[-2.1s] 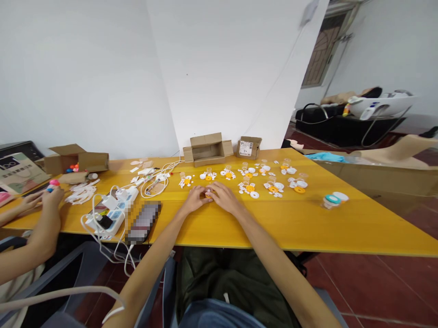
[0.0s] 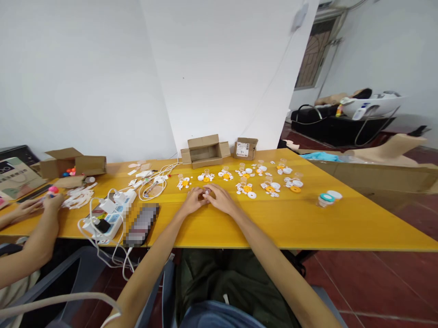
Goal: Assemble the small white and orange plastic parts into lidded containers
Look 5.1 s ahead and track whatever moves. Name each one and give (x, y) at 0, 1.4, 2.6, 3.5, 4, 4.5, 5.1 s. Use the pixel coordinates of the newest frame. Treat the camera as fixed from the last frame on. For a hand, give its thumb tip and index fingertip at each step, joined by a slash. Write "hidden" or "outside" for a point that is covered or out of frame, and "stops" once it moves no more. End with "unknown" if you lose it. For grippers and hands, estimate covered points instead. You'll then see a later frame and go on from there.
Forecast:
left hand: (209, 200)/(208, 196) (208, 200)/(207, 197) (207, 200)/(207, 197) (207, 200)/(207, 198) (208, 199)/(207, 195) (208, 195)/(204, 195) (210, 191)/(207, 190)

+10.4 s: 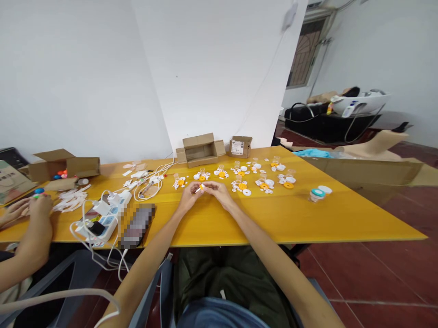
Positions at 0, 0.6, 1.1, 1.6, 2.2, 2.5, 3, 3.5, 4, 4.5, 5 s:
clear container with orange and white lid: (201, 188) (201, 187) (201, 187) (202, 187) (202, 187) (202, 188) (202, 188) (201, 188) (203, 187) (207, 190) (210, 201)
left hand: (206, 191)/(202, 186) (205, 189)/(202, 186) (206, 190)/(204, 187) (206, 191)/(204, 186) (206, 191)/(202, 188) (206, 191)/(204, 186) (205, 191)/(203, 186) (205, 191)/(202, 185) (206, 191)/(203, 187) (196, 184)/(195, 182) (199, 189)/(199, 190)
right hand: (201, 189)/(201, 185) (201, 188)/(200, 184) (201, 188)/(202, 184) (203, 185)/(203, 182) (202, 188)/(203, 182) (202, 186)/(204, 181) (201, 188)/(203, 182) (200, 188)/(201, 186) (200, 189)/(201, 186) (203, 193)/(199, 189) (209, 203)/(206, 203)

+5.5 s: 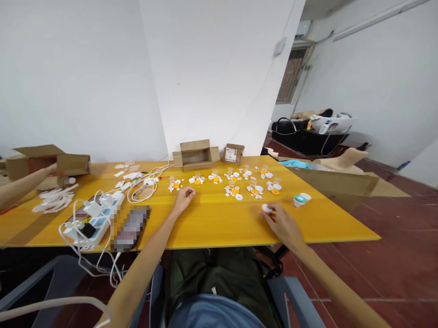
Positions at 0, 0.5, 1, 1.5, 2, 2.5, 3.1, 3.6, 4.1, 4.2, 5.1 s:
clear container with orange and white lid: (267, 210) (290, 209) (314, 208) stops
small clear plastic cup: (232, 183) (232, 183) (232, 183) (232, 183) (232, 183) hidden hidden (223, 189) (206, 194) (202, 194) (214, 186)
small white plastic piece: (227, 194) (227, 194) (227, 194) (227, 194) (227, 194) (227, 194) (227, 194) (223, 197) (208, 204) (205, 205) (205, 206)

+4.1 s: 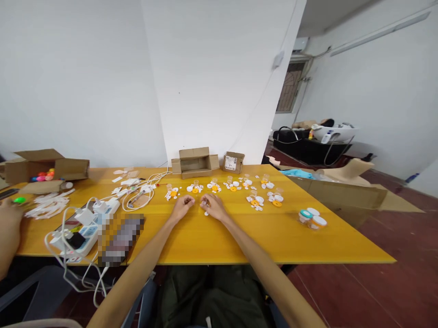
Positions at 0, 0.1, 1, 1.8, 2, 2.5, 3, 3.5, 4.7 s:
small clear plastic cup: (205, 202) (201, 202) (213, 195) hidden hidden hidden (212, 203) stops
orange plastic disc: (234, 201) (234, 201) (234, 201) (208, 208) (207, 209) (206, 207) hidden hidden hidden
left hand: (195, 201)/(194, 203) (195, 201)/(195, 203) (193, 206)/(198, 206) (196, 210)/(203, 211) (199, 208)/(202, 210) (196, 205)/(199, 206) (196, 205)/(198, 206) (196, 206)/(200, 208) (198, 207)/(202, 203)
right hand: (200, 206)/(200, 204) (197, 207)/(197, 204) (208, 194)/(208, 192) (209, 201)/(206, 199) (207, 205)/(205, 209) (209, 208)/(207, 211) (218, 199)/(214, 202) (217, 204)/(215, 207) (213, 204)/(211, 207)

